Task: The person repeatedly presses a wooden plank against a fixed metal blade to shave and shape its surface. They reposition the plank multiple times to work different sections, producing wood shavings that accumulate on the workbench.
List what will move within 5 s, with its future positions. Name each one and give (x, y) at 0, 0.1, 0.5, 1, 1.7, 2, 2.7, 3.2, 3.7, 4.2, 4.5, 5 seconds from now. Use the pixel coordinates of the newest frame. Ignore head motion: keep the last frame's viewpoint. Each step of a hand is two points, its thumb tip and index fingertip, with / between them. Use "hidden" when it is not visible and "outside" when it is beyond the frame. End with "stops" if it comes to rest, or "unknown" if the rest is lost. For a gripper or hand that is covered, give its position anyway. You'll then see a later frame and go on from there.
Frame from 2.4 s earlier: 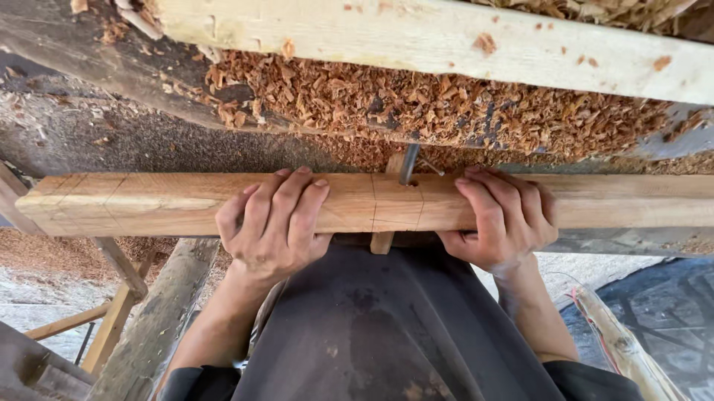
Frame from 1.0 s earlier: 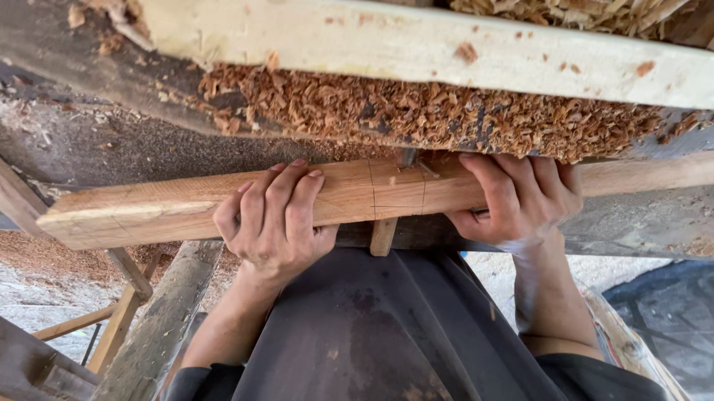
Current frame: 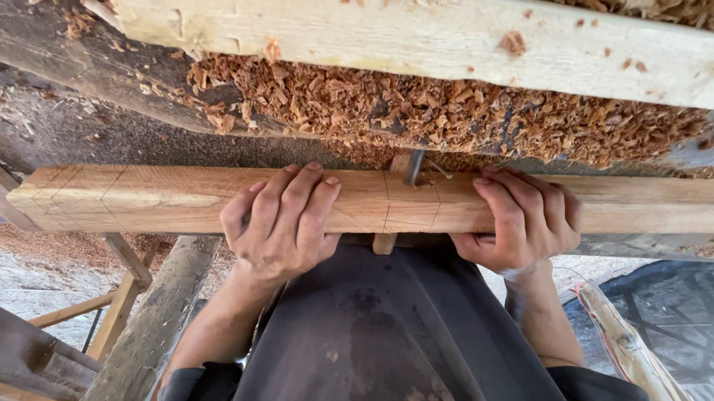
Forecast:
long wooden plank with slots: (408, 202) (409, 201) (411, 198) (414, 190) (418, 205) (421, 204) (421, 197) (426, 189) (428, 205) (430, 202) (432, 200) (432, 193)
left hand: (318, 194)/(328, 176) (317, 195)/(328, 175) (316, 187)/(328, 168) (323, 174)/(327, 160) (329, 203)/(334, 181) (329, 201)/(338, 179) (330, 181)/(338, 169) (338, 176)/(336, 163) (347, 204)/(345, 182) (351, 201)/(346, 181) (344, 198)/(348, 179) (335, 181)/(348, 165)
right hand: (458, 205)/(484, 184) (458, 205)/(484, 184) (459, 200)/(486, 180) (463, 195)/(497, 159) (460, 206)/(490, 178) (468, 208)/(493, 181) (465, 201)/(496, 173) (475, 200)/(504, 157) (471, 191)/(498, 168) (474, 200)/(504, 177) (472, 205)/(504, 176) (479, 198)/(507, 174)

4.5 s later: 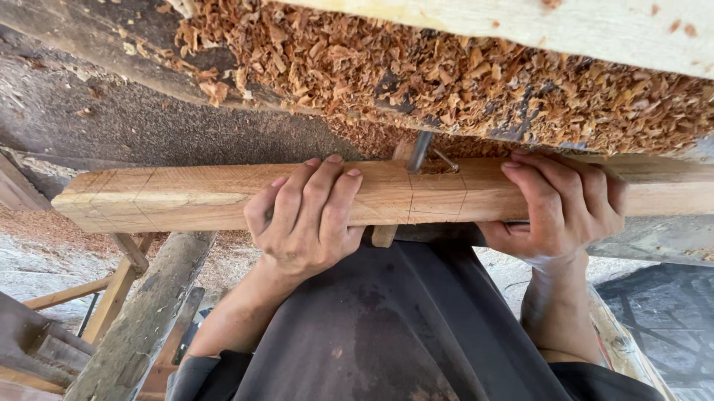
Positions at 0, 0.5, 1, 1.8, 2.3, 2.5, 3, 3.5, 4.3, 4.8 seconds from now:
long wooden plank with slots: (435, 193) (436, 185) (437, 175) (402, 173) (416, 177) (394, 177) (523, 235) (642, 224) (649, 206) (664, 211)
left hand: (345, 186)/(349, 166) (336, 168)/(350, 152) (352, 169)/(348, 152) (304, 136)/(304, 115) (323, 154)/(323, 129) (317, 175)/(297, 138) (287, 229)/(268, 182) (313, 194)/(343, 169) (308, 185)/(341, 152) (308, 181)/(338, 143)
right hand: (476, 199)/(511, 170) (484, 192)/(514, 168) (489, 177)/(519, 139) (441, 194)/(493, 163) (457, 179)/(498, 155) (442, 185)/(475, 165) (480, 246)/(546, 202) (451, 220)/(505, 181) (457, 212)/(507, 179) (459, 198)/(508, 168)

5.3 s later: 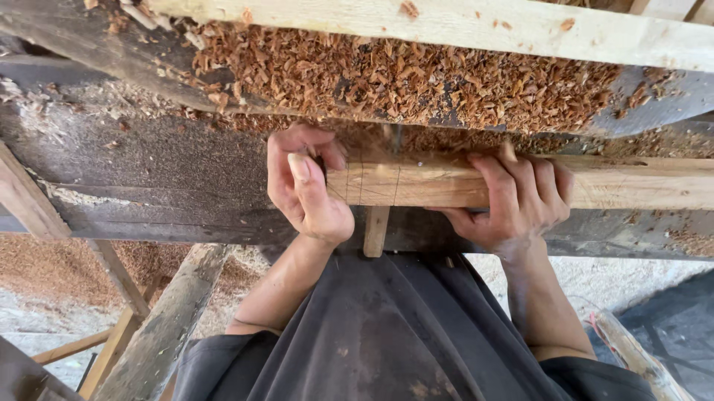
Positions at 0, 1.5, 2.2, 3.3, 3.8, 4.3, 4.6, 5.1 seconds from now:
long wooden plank with slots: (608, 184) (453, 185) (589, 189) (587, 181) (603, 179) (599, 176) (603, 173) (618, 201)
left hand: (294, 166)/(321, 142) (319, 159)/(333, 142) (312, 137)/(327, 125) (338, 195)/(342, 170) (336, 193)/(342, 167) (336, 190)/(342, 162) (334, 183)/(342, 155) (348, 209)/(347, 182)
right hand: (449, 193)/(477, 159) (446, 190)/(474, 149) (441, 178)/(479, 142) (452, 198)/(469, 179) (448, 196)/(471, 178) (459, 193)/(471, 173) (460, 189)/(475, 169) (463, 201)/(474, 178)

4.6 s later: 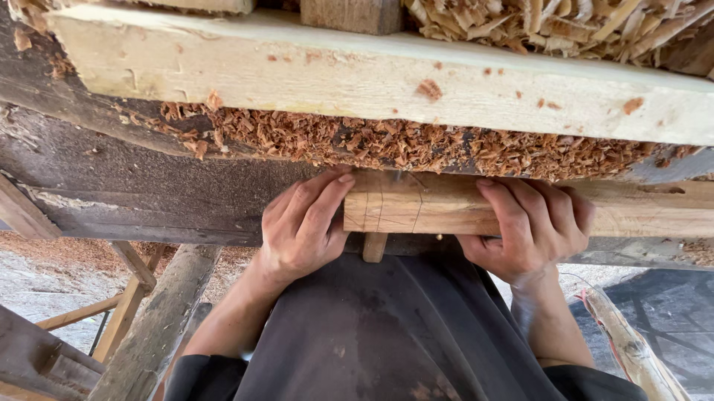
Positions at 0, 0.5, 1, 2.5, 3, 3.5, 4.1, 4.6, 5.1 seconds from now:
long wooden plank with slots: (636, 209) (647, 240) (630, 227) (649, 234) (638, 230) (625, 228) (631, 233) (619, 248) (614, 249)
left hand: (334, 194)/(343, 172) (349, 219)/(347, 199) (349, 215)/(354, 203) (349, 205)/(352, 181) (337, 203)/(346, 183) (338, 196)/(347, 177) (345, 198)/(357, 178) (331, 198)/(344, 178) (342, 200)/(345, 181)
right hand: (470, 202)/(488, 184) (473, 216)/(487, 193) (475, 215)/(488, 198) (470, 203)/(492, 186) (465, 204)/(483, 189) (465, 209)/(487, 190) (466, 210)/(495, 190) (458, 213)/(482, 198) (463, 211)/(476, 197)

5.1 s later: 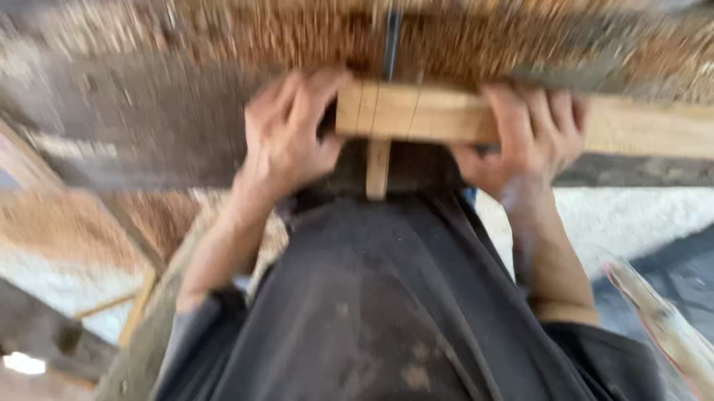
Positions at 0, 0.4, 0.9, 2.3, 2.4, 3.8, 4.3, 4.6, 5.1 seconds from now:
long wooden plank with slots: (625, 127) (621, 144) (607, 128) (638, 109) (643, 138) (701, 188) (242, 179) (222, 177) (191, 143)
left hand: (339, 129)/(337, 96) (323, 133)/(329, 97) (323, 137)/(323, 107) (329, 127)/(317, 80) (335, 152)/(315, 113) (389, 251)/(378, 235) (280, 238)/(252, 166) (253, 206)/(236, 169) (217, 171)/(209, 133)
right hand: (463, 127)/(475, 105) (452, 130)/(465, 107) (443, 144)/(463, 116) (443, 123)/(469, 85) (439, 141)/(453, 103) (627, 163)/(680, 107) (339, 229)/(327, 190) (307, 212)/(303, 185) (434, 161)/(416, 111)

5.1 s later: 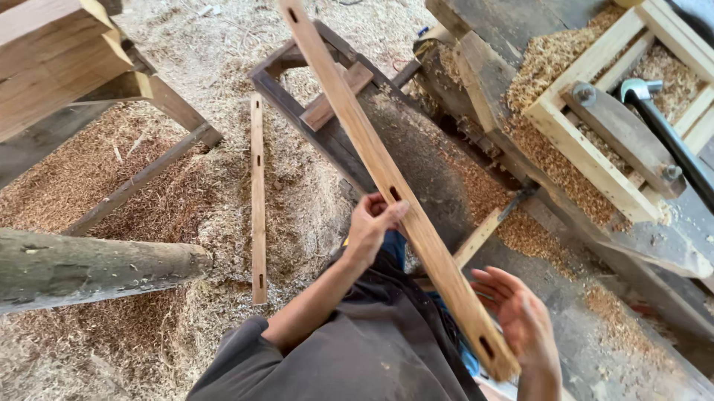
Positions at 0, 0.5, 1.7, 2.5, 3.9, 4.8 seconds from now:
long wooden plank with slots: (393, 189) (396, 165) (421, 144) (420, 143) (410, 136) (418, 141)
left hand: (400, 205)/(390, 197) (408, 201)/(398, 199) (459, 234)/(451, 210) (460, 220)/(454, 205) (460, 220)/(468, 196) (454, 222)/(454, 210)
right hand: (510, 285)/(490, 271) (507, 301)/(528, 286) (540, 271)/(504, 265) (548, 266)/(515, 264) (543, 253)/(522, 256) (548, 266)/(522, 264)

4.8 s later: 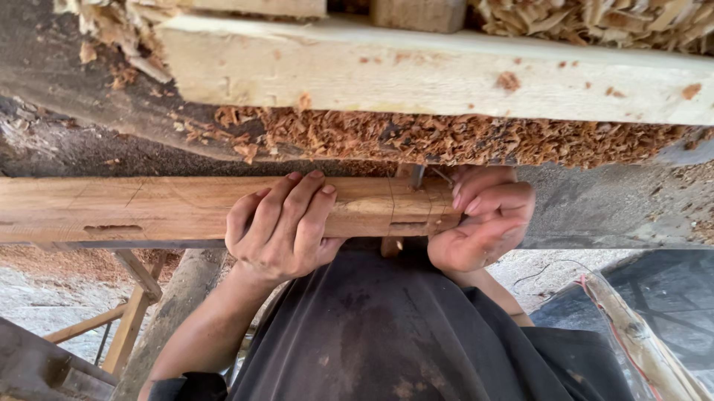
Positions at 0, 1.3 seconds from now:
left hand: (334, 216)/(323, 186) (342, 224)/(338, 192)

